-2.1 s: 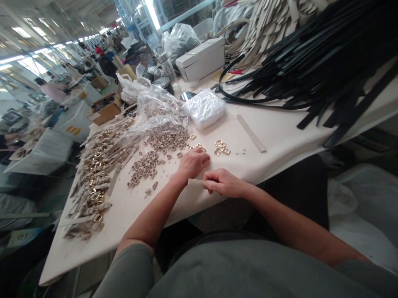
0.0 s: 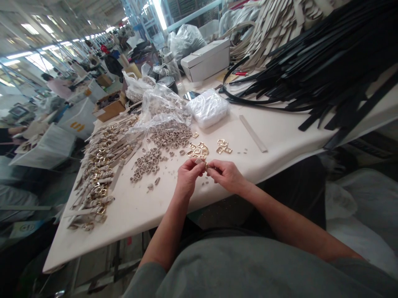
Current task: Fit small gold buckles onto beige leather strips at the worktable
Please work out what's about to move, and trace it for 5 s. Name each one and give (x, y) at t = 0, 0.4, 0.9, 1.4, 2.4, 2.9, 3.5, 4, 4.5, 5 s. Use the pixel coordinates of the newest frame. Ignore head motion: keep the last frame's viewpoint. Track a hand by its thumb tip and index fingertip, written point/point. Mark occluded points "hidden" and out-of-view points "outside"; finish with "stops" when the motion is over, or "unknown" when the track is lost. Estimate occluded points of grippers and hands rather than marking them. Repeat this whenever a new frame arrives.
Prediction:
beige leather strip: (210, 168) (209, 171) (211, 168) (211, 168) (202, 168) (201, 167) (203, 172) (204, 177) (209, 168) (207, 151)
small gold buckle: (206, 165) (206, 168) (208, 166) (209, 167) (201, 168) (203, 167) (205, 172) (202, 177) (205, 174) (204, 172)
left hand: (205, 163)/(203, 162) (207, 163)/(201, 166) (207, 169)/(207, 167) (205, 167)/(206, 168) (200, 165)/(197, 166) (201, 166)/(199, 168) (196, 172)/(201, 168) (201, 177)/(201, 173) (204, 176)/(203, 175) (206, 171)/(204, 171)
right hand: (206, 169)/(206, 174) (206, 171)/(209, 177) (206, 167)/(213, 180) (206, 170)/(211, 180) (206, 175)/(213, 184) (204, 172)/(212, 179) (205, 171)/(217, 180) (204, 178)/(218, 184) (210, 164)/(213, 167) (203, 169)/(201, 167)

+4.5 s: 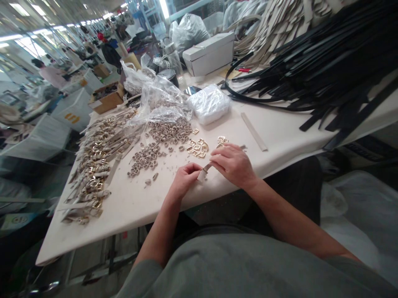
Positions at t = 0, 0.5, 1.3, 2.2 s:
beige leather strip: (209, 166) (207, 148) (205, 145) (203, 146)
left hand: (204, 173)/(202, 173) (206, 168)/(204, 168) (175, 158)/(176, 158) (182, 151)/(183, 152)
right hand: (211, 161)/(213, 164) (203, 166)/(201, 163) (208, 160)/(210, 164) (208, 160)/(211, 166)

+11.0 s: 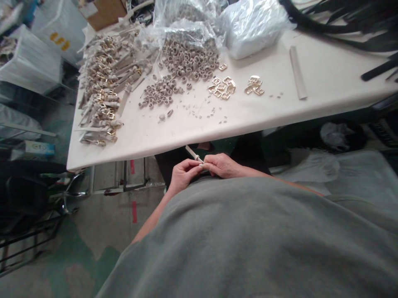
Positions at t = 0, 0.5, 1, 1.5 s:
beige leather strip: (197, 157) (199, 157) (197, 157) (190, 153)
small beige leather loop: (202, 166) (203, 165) (202, 163) (194, 155)
left hand: (204, 168)/(201, 165) (206, 167)/(201, 164) (204, 165)/(203, 162) (192, 153)/(193, 153)
right hand: (202, 167)/(211, 172) (203, 166)/(209, 170) (202, 167)/(203, 169) (204, 161)/(207, 164)

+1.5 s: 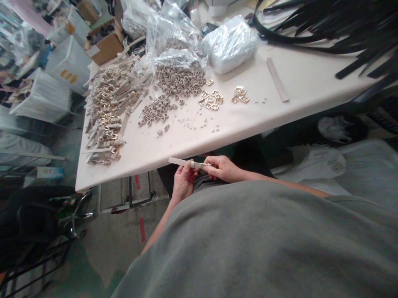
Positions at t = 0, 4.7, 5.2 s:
beige leather strip: (188, 163) (95, 137) (95, 137)
right hand: (201, 169)/(206, 172) (234, 118)/(230, 120) (281, 82)/(282, 83)

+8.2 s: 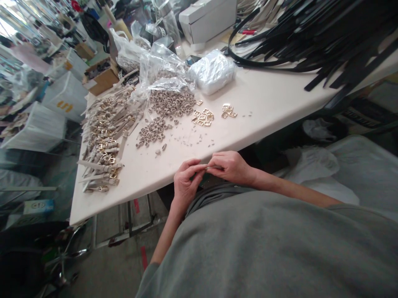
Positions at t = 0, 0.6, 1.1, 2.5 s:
beige leather strip: (207, 167) (207, 168) (206, 171) (221, 133)
left hand: (203, 171)/(206, 166) (200, 172)/(200, 165) (191, 168)/(194, 168) (158, 152)/(157, 149)
right hand: (207, 167)/(212, 170) (207, 169)/(211, 170) (207, 171)/(212, 171) (219, 135)/(221, 138)

